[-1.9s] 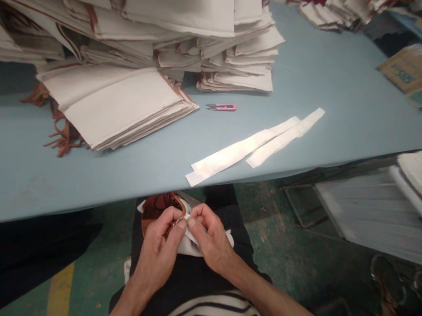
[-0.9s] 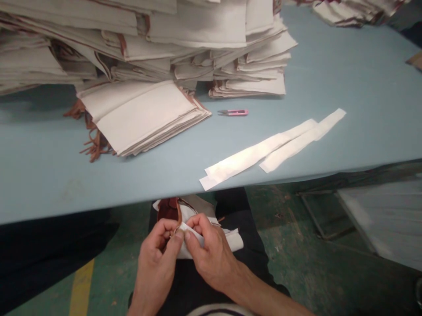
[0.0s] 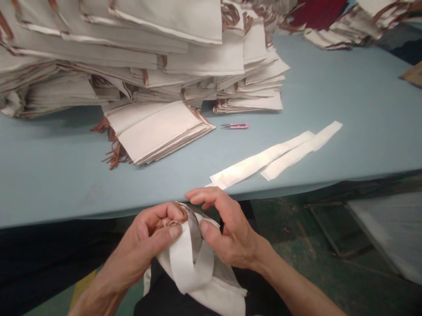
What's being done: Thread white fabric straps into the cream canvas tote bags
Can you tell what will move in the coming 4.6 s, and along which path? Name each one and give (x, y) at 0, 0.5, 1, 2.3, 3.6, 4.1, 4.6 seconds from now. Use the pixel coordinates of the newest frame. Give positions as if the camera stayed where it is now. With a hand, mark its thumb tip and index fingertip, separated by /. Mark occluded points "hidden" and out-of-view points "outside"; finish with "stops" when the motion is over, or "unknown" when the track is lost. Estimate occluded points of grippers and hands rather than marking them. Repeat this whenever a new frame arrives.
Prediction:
cream canvas tote bag with brown lining: (201, 268) (190, 277) (187, 276) (201, 272) (203, 265) (200, 261) (206, 258)
white fabric strap: (186, 268) (168, 283) (174, 275) (194, 262) (193, 259) (190, 249) (198, 249)
left hand: (183, 226)/(179, 227) (175, 239)/(165, 242) (177, 230)/(169, 247) (196, 225)/(189, 235) (184, 223)/(181, 234) (178, 217)/(177, 230) (196, 208)/(184, 227)
right hand: (204, 223)/(190, 207) (188, 223)/(192, 232) (193, 222)/(194, 235) (199, 222)/(203, 231) (196, 222)/(200, 228) (192, 218)/(197, 223) (200, 223)/(208, 224)

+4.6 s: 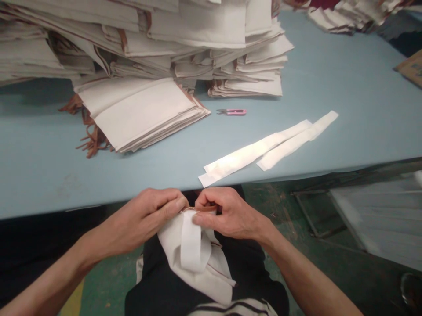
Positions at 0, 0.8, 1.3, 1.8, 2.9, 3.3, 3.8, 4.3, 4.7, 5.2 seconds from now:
cream canvas tote bag with brown lining: (199, 255) (199, 258) (197, 262) (198, 262) (199, 259) (201, 258) (202, 258) (206, 262) (209, 267) (213, 273)
white fabric strap: (191, 246) (187, 258) (182, 262) (184, 257) (186, 257) (186, 261) (189, 263) (194, 266) (199, 272) (205, 283)
left hand: (189, 202)/(175, 222) (189, 227)/(185, 245) (181, 235)/(175, 248) (182, 230)/(176, 243) (189, 225)/(170, 241) (190, 228)/(171, 245) (190, 233)/(181, 250) (193, 235)/(176, 256) (187, 255)/(193, 259) (190, 254)/(193, 269)
right hand: (192, 217)/(202, 217) (197, 231)/(210, 231) (197, 231)/(199, 234) (196, 223)/(199, 227) (199, 225)/(201, 230) (198, 227)/(202, 233) (200, 229)/(205, 236) (199, 229)/(206, 239) (188, 239)/(205, 241) (195, 259)/(210, 249)

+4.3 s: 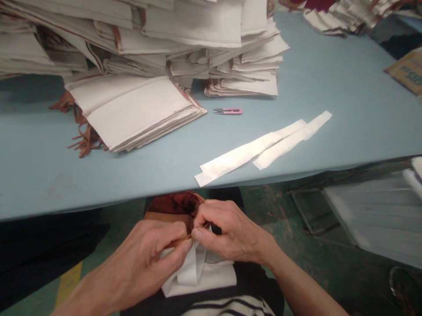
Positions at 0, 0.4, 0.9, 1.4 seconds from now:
cream canvas tote bag with brown lining: (201, 262) (205, 266) (208, 272) (207, 281)
white fabric strap: (189, 266) (194, 272) (200, 283) (196, 288)
left hand: (188, 235)/(171, 256) (183, 255)/(188, 259) (185, 254)/(188, 269) (191, 252)/(159, 269)
right hand: (194, 229)/(202, 238) (183, 239)/(200, 241) (189, 259)/(205, 248) (189, 258)/(216, 260)

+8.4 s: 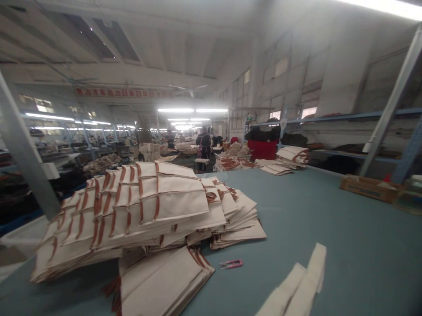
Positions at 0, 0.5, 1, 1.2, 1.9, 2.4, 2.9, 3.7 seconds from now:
large pile of cream tote bags: (129, 209) (129, 209) (129, 209) (129, 209) (135, 189) (128, 174) (122, 163) (113, 165)

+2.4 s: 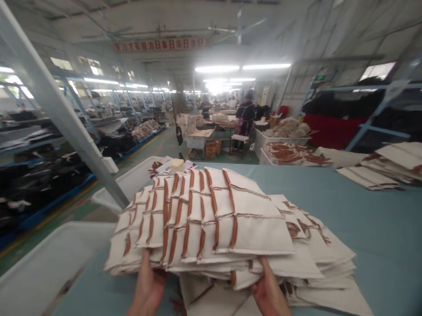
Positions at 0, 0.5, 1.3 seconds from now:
large pile of cream tote bags: (198, 224) (191, 211) (177, 208)
left hand: (154, 249)/(151, 239) (156, 225)/(159, 216) (160, 218)/(161, 210)
right hand: (252, 256)/(251, 251) (251, 241)/(253, 244) (193, 261)/(205, 235)

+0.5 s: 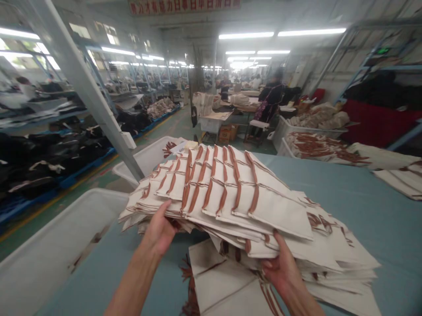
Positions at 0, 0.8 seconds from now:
large pile of cream tote bags: (214, 195) (198, 189)
right hand: (268, 231)/(268, 234) (209, 240)/(223, 219)

